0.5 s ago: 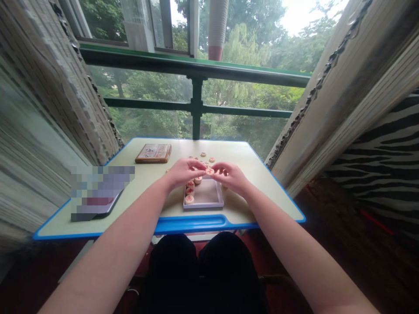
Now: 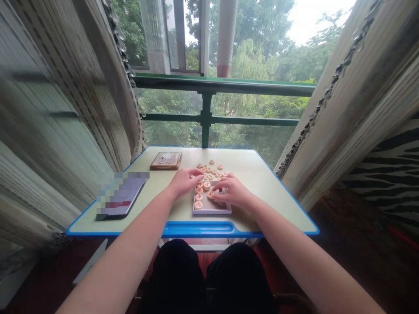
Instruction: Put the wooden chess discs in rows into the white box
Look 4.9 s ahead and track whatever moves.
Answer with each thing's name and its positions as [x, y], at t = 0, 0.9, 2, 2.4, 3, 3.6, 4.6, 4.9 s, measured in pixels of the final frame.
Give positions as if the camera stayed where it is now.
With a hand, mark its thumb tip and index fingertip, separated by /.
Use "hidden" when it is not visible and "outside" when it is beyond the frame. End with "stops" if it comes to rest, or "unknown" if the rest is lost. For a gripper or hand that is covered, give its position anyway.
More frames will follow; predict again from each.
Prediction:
left hand: [205, 176]/[203, 176] [203, 175]/[204, 175] [198, 175]/[202, 175] [199, 175]/[202, 175] [197, 171]/[201, 173] [200, 168]/[204, 168] [214, 164]/[218, 163] [212, 164]/[216, 163]
right hand: [210, 197]/[212, 194] [208, 196]/[210, 195] [208, 195]/[211, 193] [214, 181]/[216, 184] [236, 174]/[232, 174] [231, 176]/[228, 176] [231, 170]/[227, 169] [221, 166]/[219, 165]

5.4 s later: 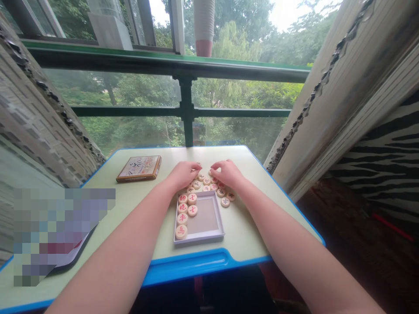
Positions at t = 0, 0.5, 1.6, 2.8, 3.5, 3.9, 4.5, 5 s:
round wooden chess disc with red character: [211, 173] [212, 173] [206, 168] [206, 165] [206, 168] [205, 174] [193, 204] [192, 208]
left hand: [200, 171]/[203, 170] [198, 171]/[203, 168] [206, 173]/[206, 167] [207, 168]/[206, 165] [205, 169]/[207, 167] [204, 178]/[206, 175] [191, 210]/[195, 202] [181, 206]/[191, 205]
right hand: [211, 171]/[210, 169] [209, 172]/[212, 172] [205, 169]/[208, 167] [208, 169]/[205, 162] [206, 170]/[206, 167] [204, 179]/[204, 175] [192, 210]/[192, 203] [191, 215]/[194, 208]

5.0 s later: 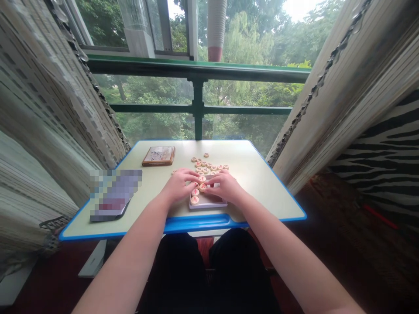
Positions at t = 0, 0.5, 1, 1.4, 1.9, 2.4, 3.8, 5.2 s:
left hand: [194, 183]/[202, 183] [194, 183]/[200, 187] [194, 183]/[201, 186] [192, 182]/[201, 185] [190, 180]/[201, 181] [200, 168]/[205, 165] [215, 162]/[215, 159] [214, 162]/[214, 158]
right hand: [202, 190]/[204, 186] [201, 190]/[204, 184] [201, 190]/[203, 186] [201, 190]/[204, 187] [201, 188]/[204, 185] [225, 166]/[221, 166] [215, 159]/[215, 160] [215, 161]/[214, 159]

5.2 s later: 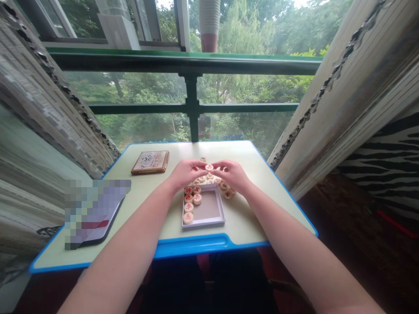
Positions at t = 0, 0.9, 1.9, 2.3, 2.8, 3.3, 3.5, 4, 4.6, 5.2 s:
round wooden chess disc with red character: [209, 167] [204, 173] [200, 204] [199, 207] [198, 207] [197, 210] [197, 209] [195, 210] [199, 209] [199, 209]
left hand: [210, 172]/[210, 167] [204, 179]/[203, 174] [186, 215]/[187, 191] [187, 218]/[190, 194] [190, 220]/[192, 193] [188, 220]/[191, 195] [187, 219]/[191, 194] [188, 218]/[191, 194] [187, 217]/[191, 194] [189, 220]/[192, 195]
right hand: [211, 171]/[210, 167] [205, 179]/[204, 174] [199, 213]/[201, 207] [198, 215]/[201, 208] [200, 211]/[204, 208] [199, 222]/[197, 221] [197, 223]/[196, 219] [196, 221]/[196, 217] [225, 196]/[210, 191] [220, 180]/[216, 182]

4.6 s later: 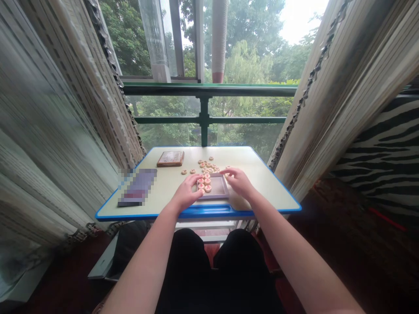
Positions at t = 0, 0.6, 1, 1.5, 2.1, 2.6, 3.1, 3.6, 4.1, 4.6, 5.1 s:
round wooden chess disc with red character: hidden hidden hidden hidden [221, 159] [219, 162] [219, 160] [218, 161] [218, 162] [217, 162] [217, 171]
left hand: [202, 191]/[205, 177] [203, 193]/[205, 177] [204, 192]/[204, 176] [203, 178]/[204, 171] [214, 163]/[214, 160] [217, 163]/[218, 159] [217, 162]/[218, 160] [217, 163]/[217, 160] [218, 164]/[217, 161] [216, 165]/[217, 162] [216, 172]/[216, 171]
right hand: [230, 177]/[219, 174] [226, 170]/[223, 172] [225, 170]/[223, 170] [224, 162]/[223, 158] [221, 158]/[221, 158] [220, 161]/[221, 160] [220, 163]/[219, 158] [219, 163]/[219, 160] [218, 164]/[217, 162] [218, 164]/[217, 162] [218, 173]/[217, 171]

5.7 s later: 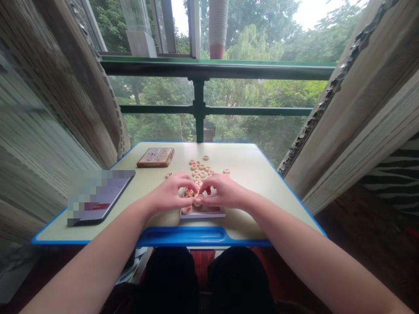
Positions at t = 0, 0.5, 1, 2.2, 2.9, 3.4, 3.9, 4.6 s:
round wooden chess disc with red character: [227, 172] [227, 172] [227, 172] [227, 172] [227, 171] [222, 169] [214, 168] [214, 167]
left hand: [196, 199]/[197, 196] [192, 196]/[196, 200] [191, 194]/[195, 200] [195, 175]/[203, 174] [206, 171]/[211, 172] [209, 168]/[211, 163] [215, 172]/[214, 170] [213, 170]/[214, 168]
right hand: [201, 201]/[202, 196] [199, 203]/[204, 200] [200, 203]/[203, 200] [232, 168]/[227, 168] [229, 178]/[227, 176] [223, 173]/[224, 171] [215, 175]/[216, 168] [215, 172]/[214, 169]

